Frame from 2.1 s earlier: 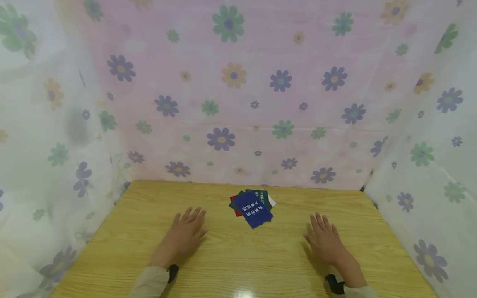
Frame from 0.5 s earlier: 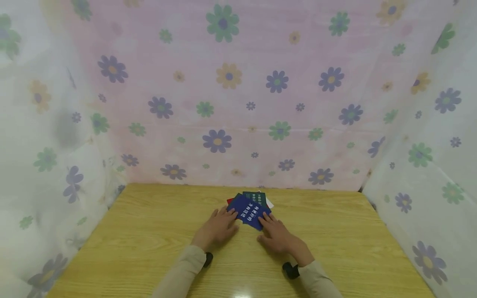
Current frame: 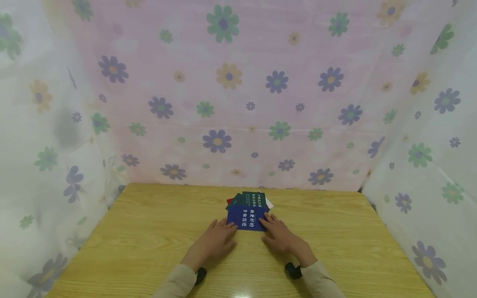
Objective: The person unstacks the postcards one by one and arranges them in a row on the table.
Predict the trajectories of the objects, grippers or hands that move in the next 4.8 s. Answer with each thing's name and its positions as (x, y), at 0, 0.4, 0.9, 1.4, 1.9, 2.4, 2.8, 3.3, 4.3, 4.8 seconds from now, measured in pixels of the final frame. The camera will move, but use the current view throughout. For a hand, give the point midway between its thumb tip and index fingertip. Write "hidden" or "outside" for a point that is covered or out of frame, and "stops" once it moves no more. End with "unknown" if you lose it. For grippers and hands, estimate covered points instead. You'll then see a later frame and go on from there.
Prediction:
blue postcard: (248, 218) (248, 219) (248, 220) (247, 221) (248, 220) (246, 219) (247, 223) (249, 233) (249, 247) (249, 247)
left hand: (232, 234) (227, 228) (224, 218) (224, 219) (224, 219) (222, 219) (222, 222) (225, 232) (225, 245) (225, 245)
right hand: (256, 228) (261, 224) (262, 220) (261, 220) (261, 219) (261, 219) (262, 222) (264, 234) (265, 248) (265, 249)

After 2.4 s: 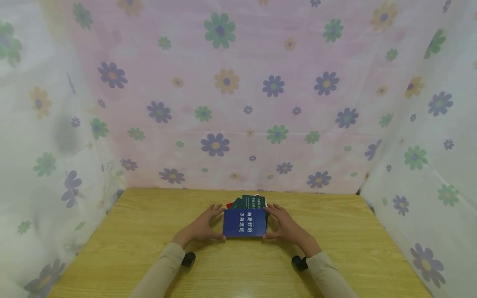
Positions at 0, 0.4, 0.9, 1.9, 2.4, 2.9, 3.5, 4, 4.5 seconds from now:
blue postcard: (244, 223) (246, 226) (247, 237) (248, 250) stops
left hand: (221, 223) (221, 225) (223, 236) (224, 248) (223, 249) unknown
right hand: (259, 222) (260, 225) (262, 237) (264, 252) (264, 252) (264, 252) (264, 251) (259, 254) (250, 236)

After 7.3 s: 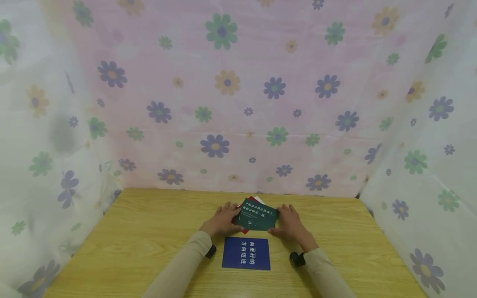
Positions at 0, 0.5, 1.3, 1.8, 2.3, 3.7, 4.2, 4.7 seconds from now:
green postcard with horizontal text: (257, 215) (253, 218) (252, 219) (251, 218) (251, 216) (259, 235) (265, 243) (278, 252)
right hand: (269, 219) (264, 219) (264, 219) (264, 217) (264, 216) (274, 235) (281, 244) (292, 252)

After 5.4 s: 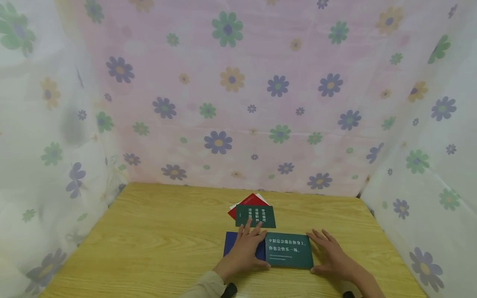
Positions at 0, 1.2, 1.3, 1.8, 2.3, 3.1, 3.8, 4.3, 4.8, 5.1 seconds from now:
left hand: (265, 249) (269, 250) (269, 251) (269, 251) (269, 250) (260, 245) (234, 231) (230, 216) stops

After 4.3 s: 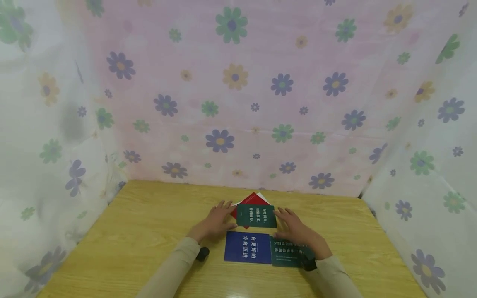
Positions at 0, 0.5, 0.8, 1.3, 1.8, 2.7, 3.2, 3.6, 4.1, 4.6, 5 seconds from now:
green postcard with vertical text: (256, 216) (256, 216) (257, 217) (256, 217) (257, 213) (245, 220) (238, 227) (228, 234) (216, 241) (203, 241) (200, 242)
left hand: (232, 215) (233, 213) (234, 215) (234, 215) (233, 212) (221, 217) (213, 225) (202, 233) (191, 239) (178, 239) (175, 239)
right hand: (269, 223) (270, 217) (269, 218) (269, 218) (269, 214) (260, 224) (253, 229) (243, 235) (232, 242) (220, 243) (215, 245)

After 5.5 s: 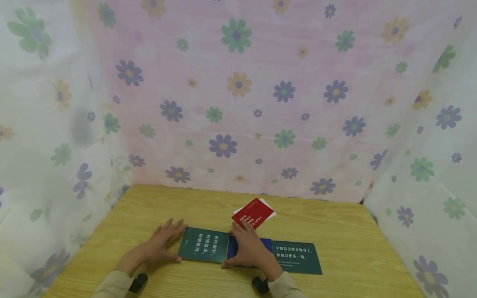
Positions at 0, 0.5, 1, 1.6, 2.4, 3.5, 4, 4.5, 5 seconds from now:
left hand: (180, 241) (181, 242) (181, 244) (181, 245) (214, 234) (237, 226) (233, 219) (231, 218) (229, 217)
right hand: (219, 250) (220, 249) (220, 250) (219, 249) (249, 231) (266, 218) (266, 224) (268, 226) (265, 216)

